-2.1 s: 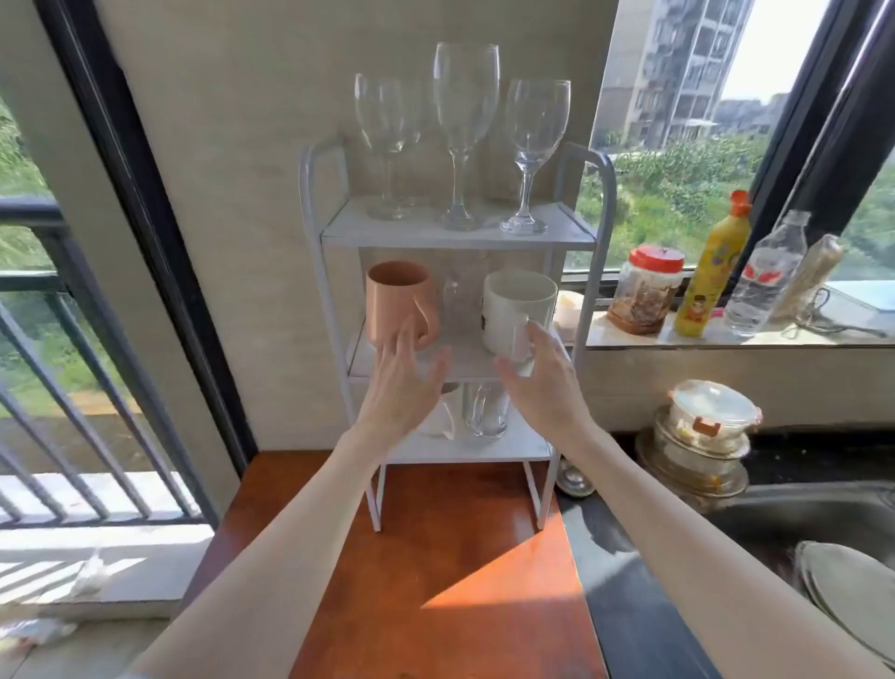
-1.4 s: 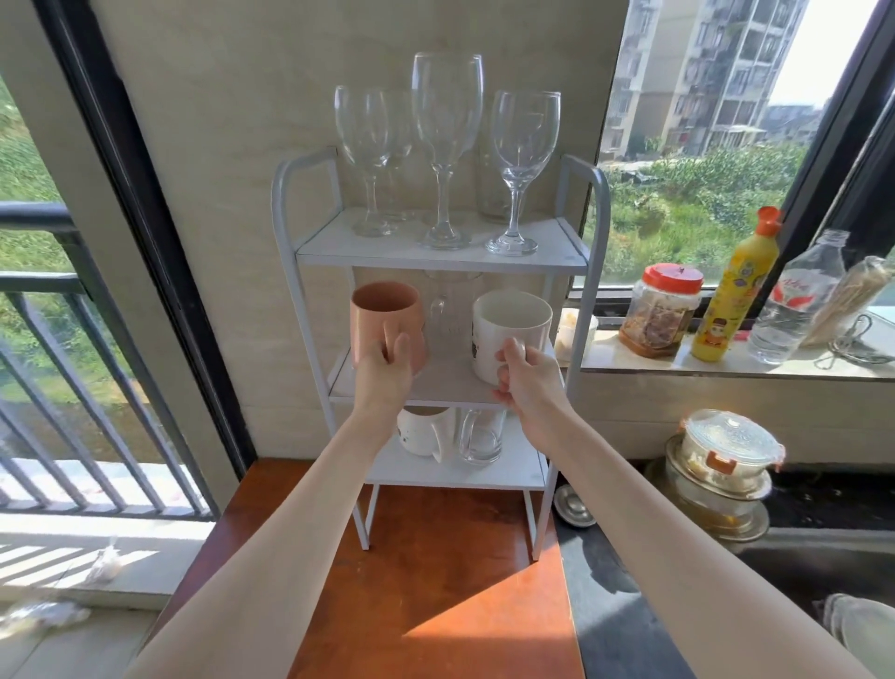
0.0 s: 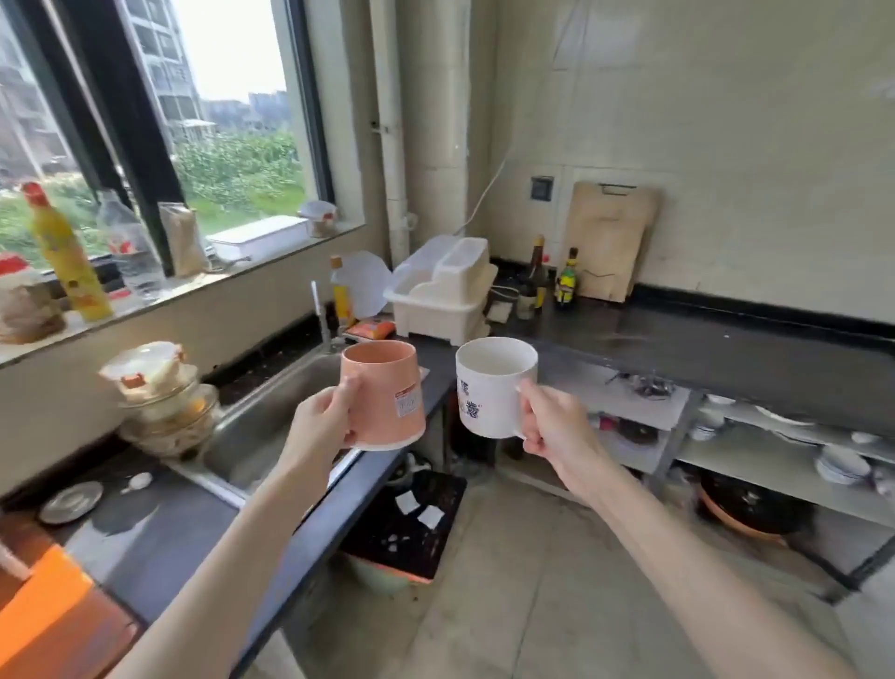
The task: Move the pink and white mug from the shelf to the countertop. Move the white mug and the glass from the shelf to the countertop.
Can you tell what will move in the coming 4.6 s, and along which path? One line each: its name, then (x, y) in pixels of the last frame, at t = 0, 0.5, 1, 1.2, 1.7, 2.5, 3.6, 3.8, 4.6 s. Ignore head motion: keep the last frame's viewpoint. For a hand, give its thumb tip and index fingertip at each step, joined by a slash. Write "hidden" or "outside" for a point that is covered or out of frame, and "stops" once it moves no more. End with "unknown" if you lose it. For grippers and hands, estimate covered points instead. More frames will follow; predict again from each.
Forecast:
pink mug: (382, 395) (707, 340) (752, 283) (754, 277) (759, 283) (732, 294) (739, 285) (739, 285) hidden
white mug with purple print: (495, 386) (811, 346) (834, 282) (833, 273) (814, 274) (762, 297) (772, 282) (772, 282) hidden
left hand: (351, 375)/(368, 399) (679, 323)/(681, 337) (740, 272)/(738, 289) (745, 266)/(742, 283) (754, 275)/(749, 285) (727, 295)/(731, 302) (727, 281)/(723, 283) (734, 260)/(725, 255) (701, 317)/(670, 298)
right hand: (520, 381)/(534, 412) (832, 350)/(846, 372) (848, 292)/(859, 300) (845, 282)/(856, 289) (820, 285)/(823, 289) (764, 305)/(752, 314) (775, 289)/(767, 295) (764, 260)/(756, 260) (704, 297)/(672, 271)

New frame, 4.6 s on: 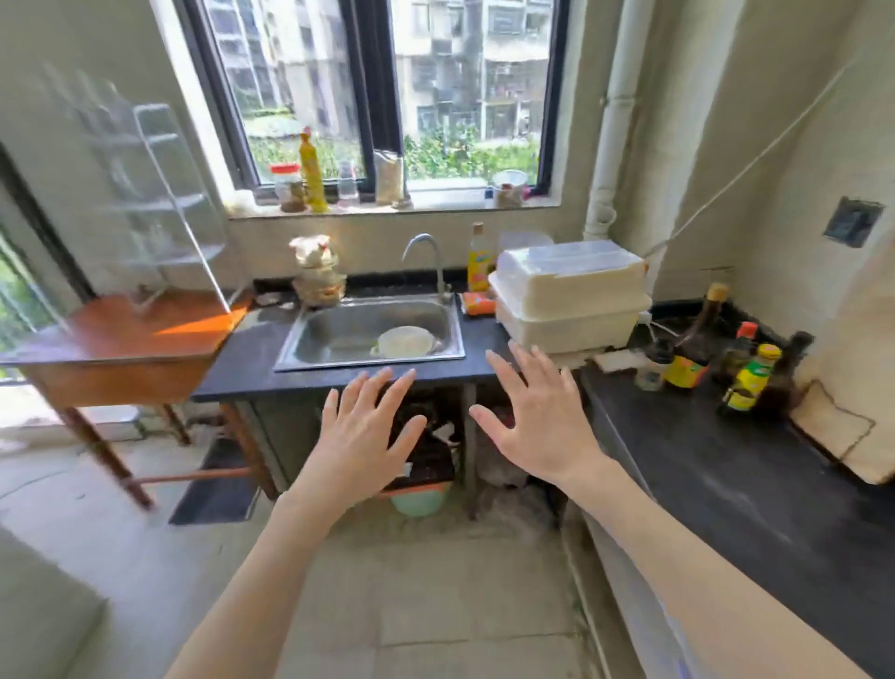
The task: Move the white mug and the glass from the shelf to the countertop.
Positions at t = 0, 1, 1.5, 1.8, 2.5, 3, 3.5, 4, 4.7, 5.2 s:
plain white mug: hidden (144, 240) (144, 240) (144, 240) (144, 240) (139, 244) (95, 259) (138, 278) (303, 403) (640, 524)
smooth clear glass mug: hidden (173, 241) (173, 241) (173, 241) (173, 241) (166, 243) (151, 267) (188, 299) (308, 530) outside
left hand: (419, 413)/(409, 362) (52, 337)/(43, 313) (58, 302)/(56, 287) (73, 276)/(76, 263) (132, 232)/(140, 232) (125, 239)/(136, 247) (84, 261)/(78, 268) (128, 280)/(110, 286) (291, 394)/(268, 401) (612, 493)/(582, 506)
right hand: (471, 403)/(488, 347) (102, 322)/(116, 290) (95, 282)/(108, 260) (104, 264)/(121, 245) (148, 235)/(148, 233) (152, 231)/(150, 238) (141, 258)/(131, 264) (170, 297)/(151, 302) (279, 536)/(239, 554) outside

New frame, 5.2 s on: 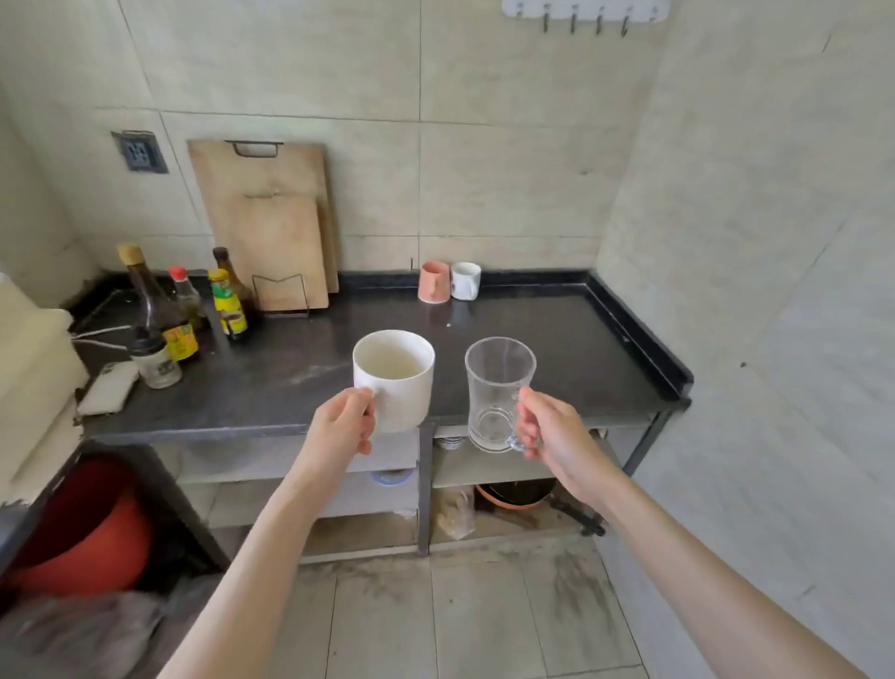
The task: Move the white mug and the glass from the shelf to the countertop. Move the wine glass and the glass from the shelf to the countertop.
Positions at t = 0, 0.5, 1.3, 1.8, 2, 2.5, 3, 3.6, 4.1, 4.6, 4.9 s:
plain white mug: (394, 379) (462, 309) (506, 277) (500, 275) stops
smooth clear glass mug: (498, 393) (529, 313) (535, 286) (525, 280) stops
left hand: (365, 388)/(368, 416) (447, 311)/(446, 324) (501, 281)/(506, 286) (498, 279)/(505, 284) (498, 283)/(506, 287) (499, 281)/(489, 278) (426, 256)/(409, 236) (11, 629)/outside unknown
right hand: (520, 390)/(529, 418) (542, 308)/(545, 315) (540, 282)/(538, 285) (532, 280)/(532, 280) (529, 281)/(529, 279) (528, 276)/(533, 275) (442, 254)/(433, 230) (67, 548)/outside unknown

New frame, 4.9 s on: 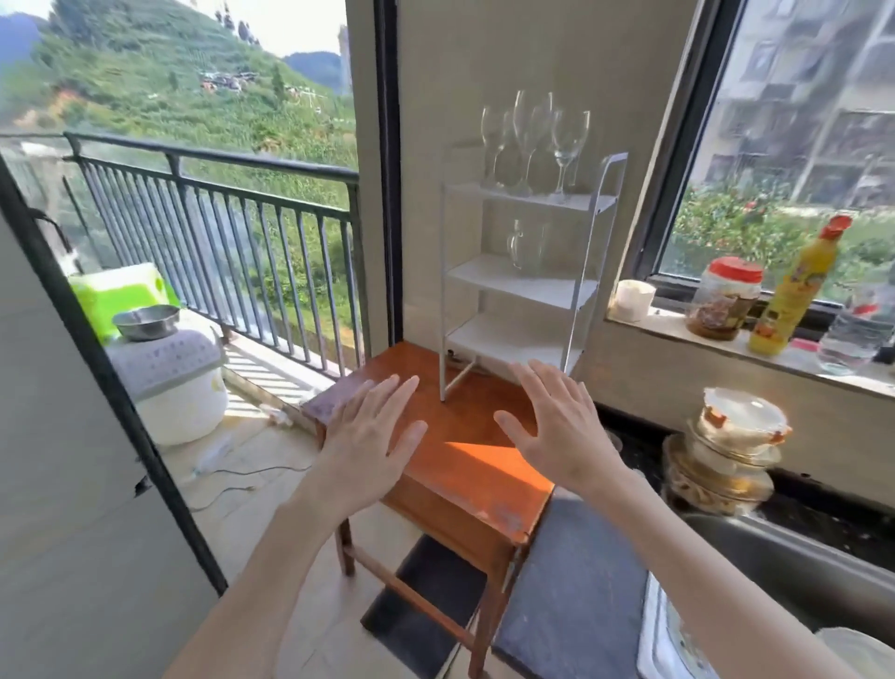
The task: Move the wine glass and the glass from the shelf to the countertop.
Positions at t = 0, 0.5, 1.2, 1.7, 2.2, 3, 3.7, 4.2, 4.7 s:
large wine glass: (530, 134) (530, 134) (530, 134) (525, 139) (469, 171) outside hidden hidden hidden
ribbed clear glass mug: (526, 246) (526, 246) (526, 246) (517, 238) (499, 266) outside hidden hidden hidden
left hand: (418, 420)/(412, 372) (440, 296)/(442, 270) (517, 143)/(506, 127) (532, 125)/(519, 122) (472, 160)/(488, 148) unknown
right hand: (498, 408)/(512, 355) (491, 288)/(506, 265) (503, 248)/(508, 258) (514, 233)/(506, 243) (514, 263)/(498, 277) unknown

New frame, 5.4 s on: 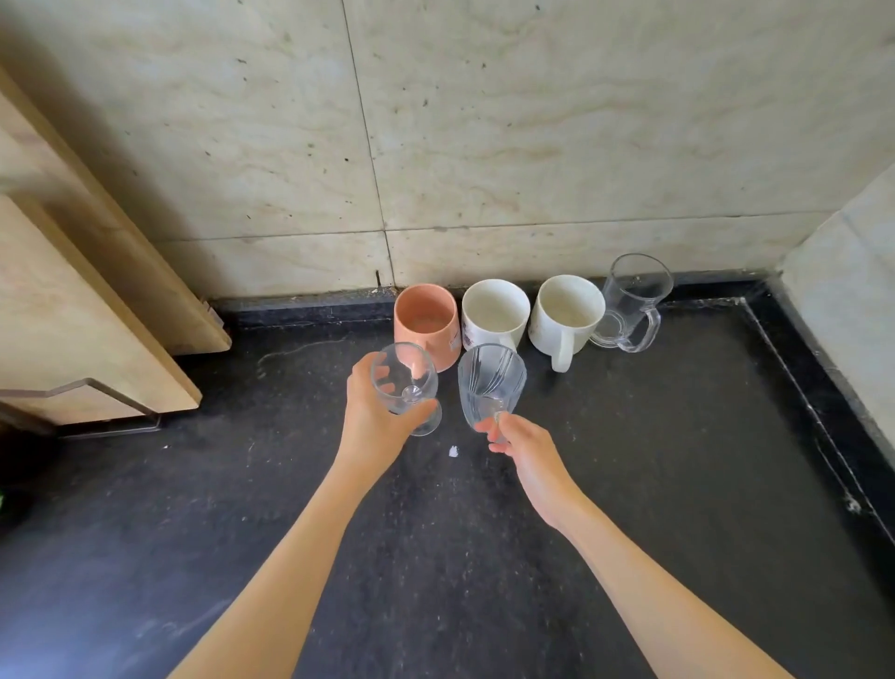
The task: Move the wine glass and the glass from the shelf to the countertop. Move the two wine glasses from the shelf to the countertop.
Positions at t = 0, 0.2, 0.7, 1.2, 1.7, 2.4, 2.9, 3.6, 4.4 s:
large wine glass: (407, 386) (413, 380) (419, 366) stops
left hand: (435, 400)/(390, 350) (440, 392)/(395, 342) (439, 396)/(383, 342) (281, 509)/(226, 397) unknown
right hand: (501, 416)/(491, 446) (496, 411)/(482, 436) (497, 410)/(494, 412) (392, 476)/(400, 366) unknown

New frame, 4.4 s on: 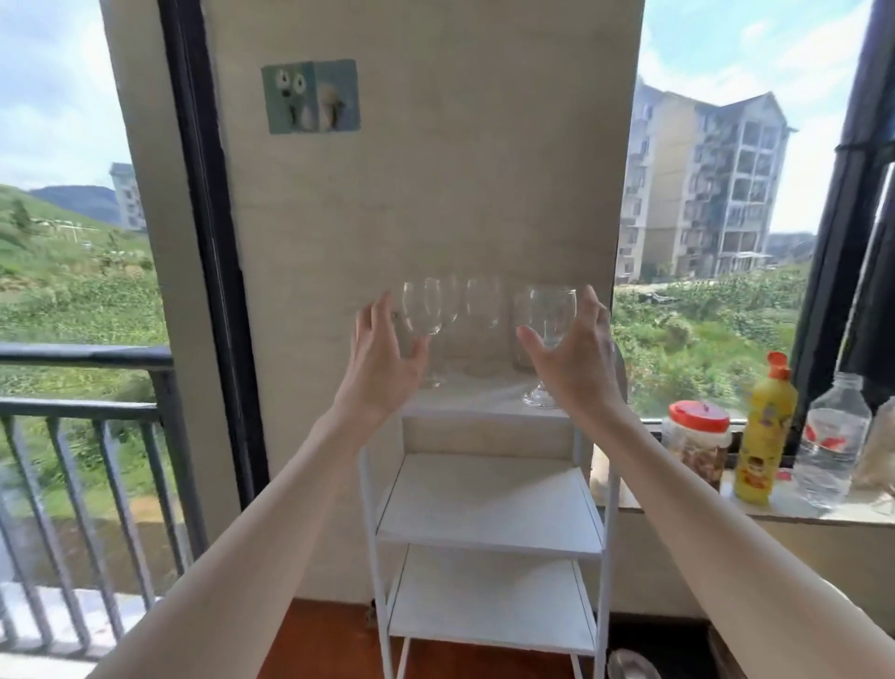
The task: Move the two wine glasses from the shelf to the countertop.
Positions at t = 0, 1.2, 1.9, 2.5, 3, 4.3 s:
small wine glass: (424, 322) (565, 405) hidden hidden hidden hidden
small wine glass: (547, 333) (747, 437) hidden hidden hidden hidden
left hand: (426, 331)/(387, 284) (629, 366)/(567, 324) unknown
right hand: (520, 325)/(585, 281) (712, 369)/(770, 352) unknown

